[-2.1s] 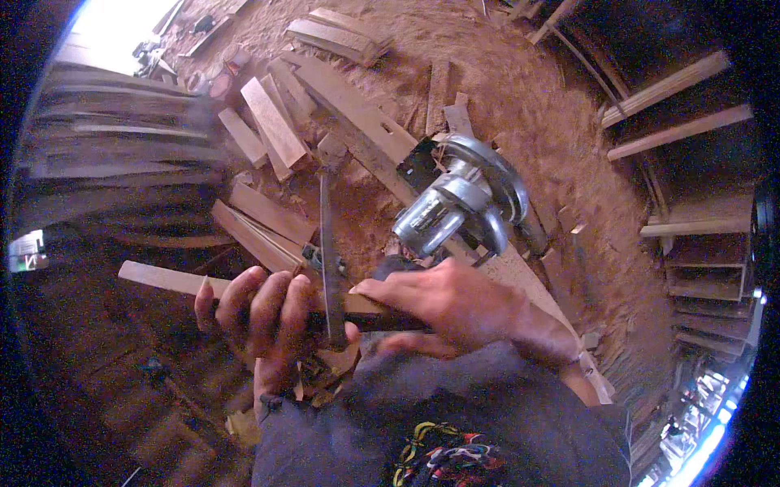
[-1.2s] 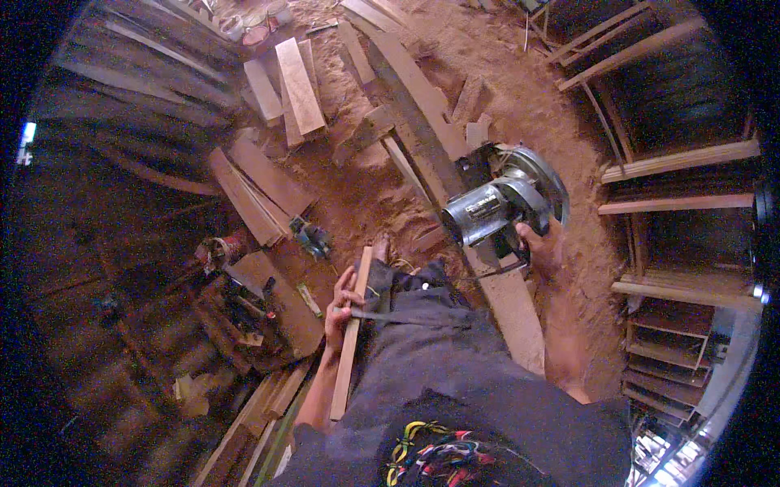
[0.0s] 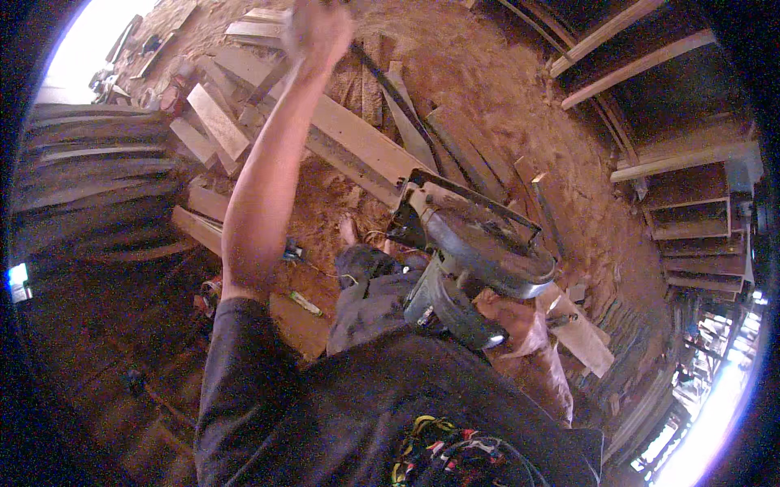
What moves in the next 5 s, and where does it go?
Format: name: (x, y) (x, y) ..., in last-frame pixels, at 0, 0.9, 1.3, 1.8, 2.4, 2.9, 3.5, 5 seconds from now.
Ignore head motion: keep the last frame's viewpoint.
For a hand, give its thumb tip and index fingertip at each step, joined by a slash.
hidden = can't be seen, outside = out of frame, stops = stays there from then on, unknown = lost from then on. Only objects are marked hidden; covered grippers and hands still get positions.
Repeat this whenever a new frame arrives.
wooden saw guide fence with metal bar: (335, 24) (384, 31) (439, 80) (440, 122) (439, 154) (455, 189) (431, 181) (442, 194)
left hand: outside (412, 3)/(383, 22) (487, 65)/(456, 60) (477, 123)/(458, 113) (468, 144)/(464, 134) (403, 239)/(404, 246) (389, 238)/(382, 244) (413, 235)/(398, 229)
right hand: (478, 340)/(477, 312) (475, 349)/(461, 314) (476, 351)/(470, 312) (475, 347)/(465, 311) (467, 347)/(464, 310) (466, 333)/(477, 299) (468, 303)/(478, 282) (474, 301)/(485, 285)

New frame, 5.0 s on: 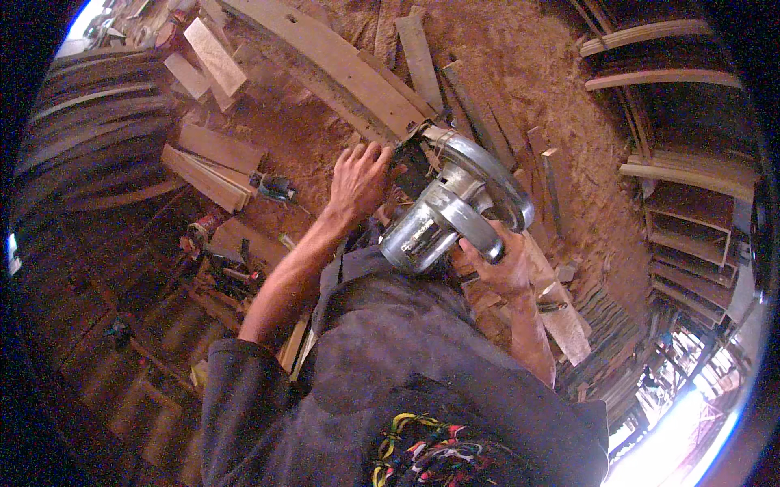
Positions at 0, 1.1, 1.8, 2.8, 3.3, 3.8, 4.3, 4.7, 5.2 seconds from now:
left hand: (403, 163)/(387, 157) (384, 174)/(386, 186) (391, 170)/(389, 180) (391, 172)/(390, 181) (392, 176)/(391, 180) (401, 171)/(410, 157) (411, 173)/(400, 164) (412, 171)/(409, 155) (421, 158)/(406, 160)
right hand: (463, 243)/(477, 227) (469, 249)/(479, 235) (468, 253)/(488, 224) (472, 254)/(495, 222) (476, 249)/(491, 227) (475, 242)/(488, 227) (474, 247)/(489, 228) (480, 243)/(483, 228) (481, 243)/(484, 229)

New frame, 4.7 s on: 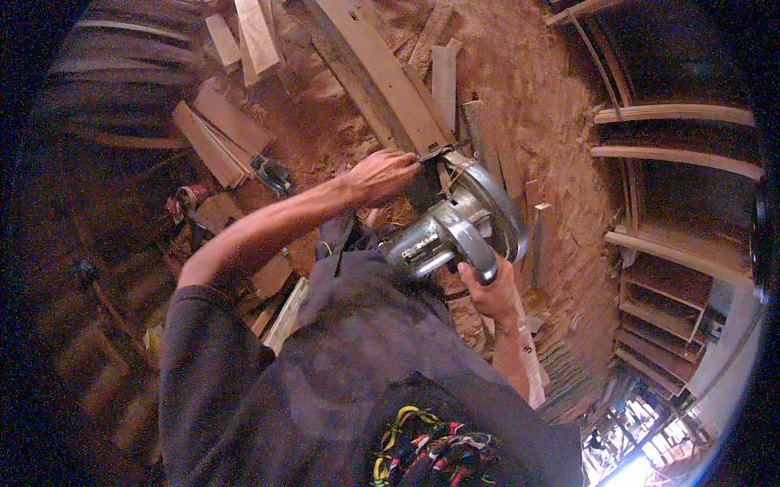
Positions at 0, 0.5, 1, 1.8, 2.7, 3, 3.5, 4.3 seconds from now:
silver circular saw: (458, 222) (458, 221) (456, 217) (453, 220) (476, 268) (479, 277) (467, 254) (462, 260)
wooden saw guide fence with metal bar: (451, 144) (452, 143) (450, 144) (452, 144) (480, 195) (491, 203) (472, 175) (465, 186)
left hand: (409, 182)/(409, 167) (421, 172)/(405, 171) (414, 171)/(400, 171) (412, 173)/(396, 173) (430, 217)/(421, 198) (409, 182)/(424, 169) (426, 212)/(410, 204) (425, 217)/(411, 207)
right hand: (461, 265)/(466, 251) (462, 265)/(468, 252) (461, 262)/(466, 252) (457, 268)/(467, 250) (477, 322)/(493, 305) (479, 328)/(497, 311) (465, 329)/(484, 297) (464, 314)/(472, 303)

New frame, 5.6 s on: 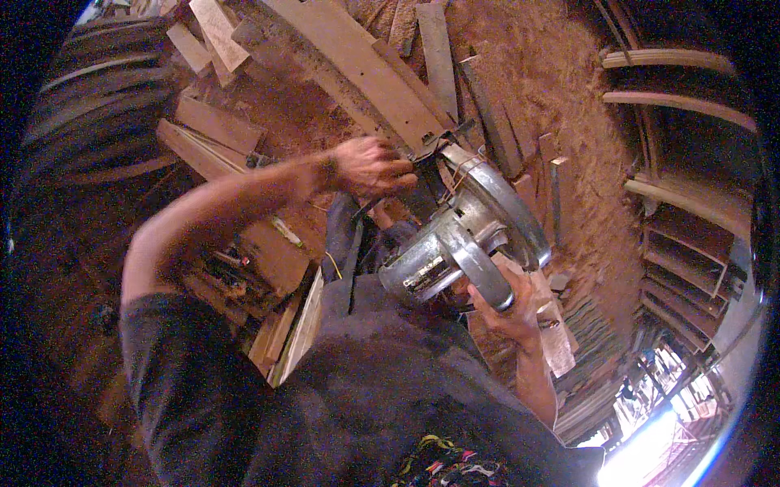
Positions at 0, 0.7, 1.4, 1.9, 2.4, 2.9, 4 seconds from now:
left hand: (399, 193)/(402, 177) (386, 188)/(386, 199) (385, 190)/(389, 201) (384, 190)/(387, 201) (386, 188)/(383, 192) (412, 180)/(389, 181) (403, 169)/(387, 169)
right hand: (471, 291)/(479, 280) (469, 297)/(489, 269) (475, 290)/(497, 266) (470, 294)/(499, 262) (471, 294)/(497, 266) (467, 291)/(495, 263) (458, 292)/(471, 268)

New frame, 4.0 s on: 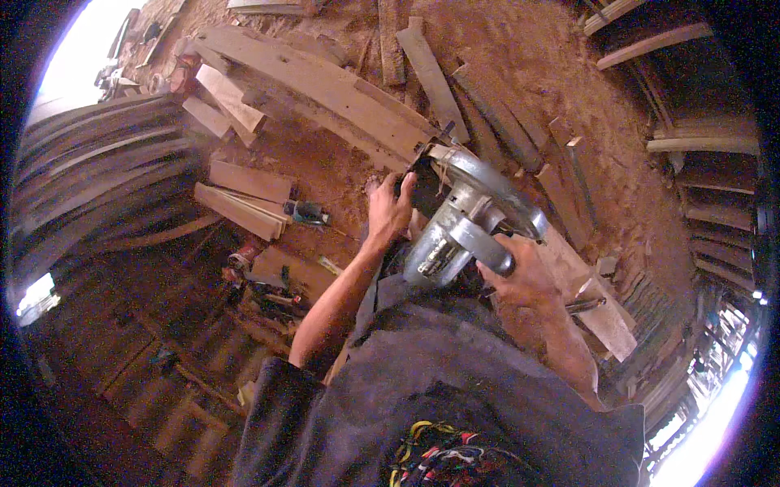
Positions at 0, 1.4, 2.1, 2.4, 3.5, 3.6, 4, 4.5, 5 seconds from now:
silver circular saw: (468, 214) (466, 208) (464, 209) (482, 225) (500, 235) (499, 236) (496, 233) (494, 237) (490, 237)
wooden saw guide fence with metal bar: (441, 135) (438, 129) (435, 130) (458, 148) (475, 159) (475, 161) (474, 158) (473, 157) (466, 156)
left hand: (411, 176)/(401, 180) (409, 173)/(398, 184) (405, 173)/(393, 182) (427, 190)/(414, 192) (442, 199)/(429, 209) (443, 200)/(428, 208) (437, 198)/(423, 207) stops
right hand: (477, 270)/(487, 247) (478, 261)/(485, 236) (476, 264)/(480, 232) (496, 275)/(508, 253) (507, 280)/(521, 260) (504, 280)/(519, 260) (504, 284)/(514, 263) (504, 281)/(515, 266) (500, 284)/(509, 257)

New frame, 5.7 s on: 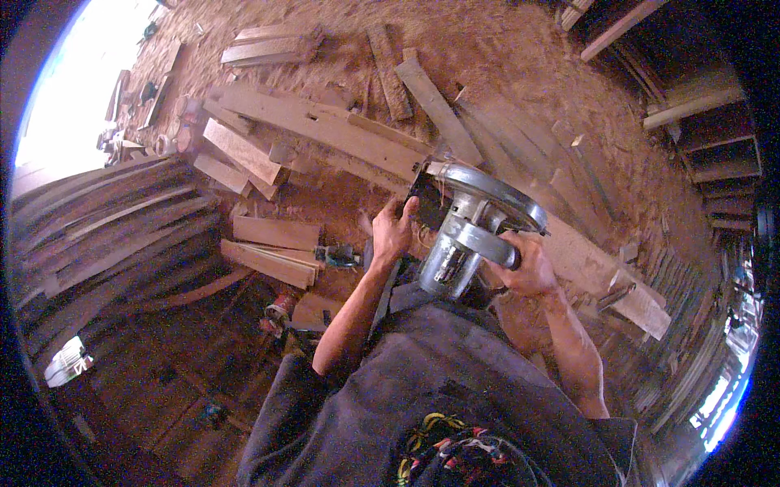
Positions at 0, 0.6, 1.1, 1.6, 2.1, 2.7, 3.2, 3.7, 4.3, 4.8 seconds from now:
silver circular saw: (473, 224) (473, 224) (470, 225) (470, 226) (468, 227) (466, 226) (468, 228) (460, 233) (452, 230) (446, 228)
left hand: (416, 198)/(406, 207) (413, 201)/(405, 208) (411, 202)/(401, 211) (408, 203)/(399, 212) (409, 203)/(400, 219) (409, 204)/(399, 215) (410, 204)/(399, 220) (401, 205)/(399, 215) (396, 200)/(396, 216) (390, 198)/(392, 213)
right hand: (489, 266)/(496, 240) (488, 264)/(495, 243) (486, 265)/(495, 243) (484, 264)/(494, 244) (482, 266)/(490, 241) (483, 263)/(494, 246) (484, 266)/(492, 246) (478, 273)/(482, 243) (472, 274)/(472, 245) (469, 271)/(468, 242)

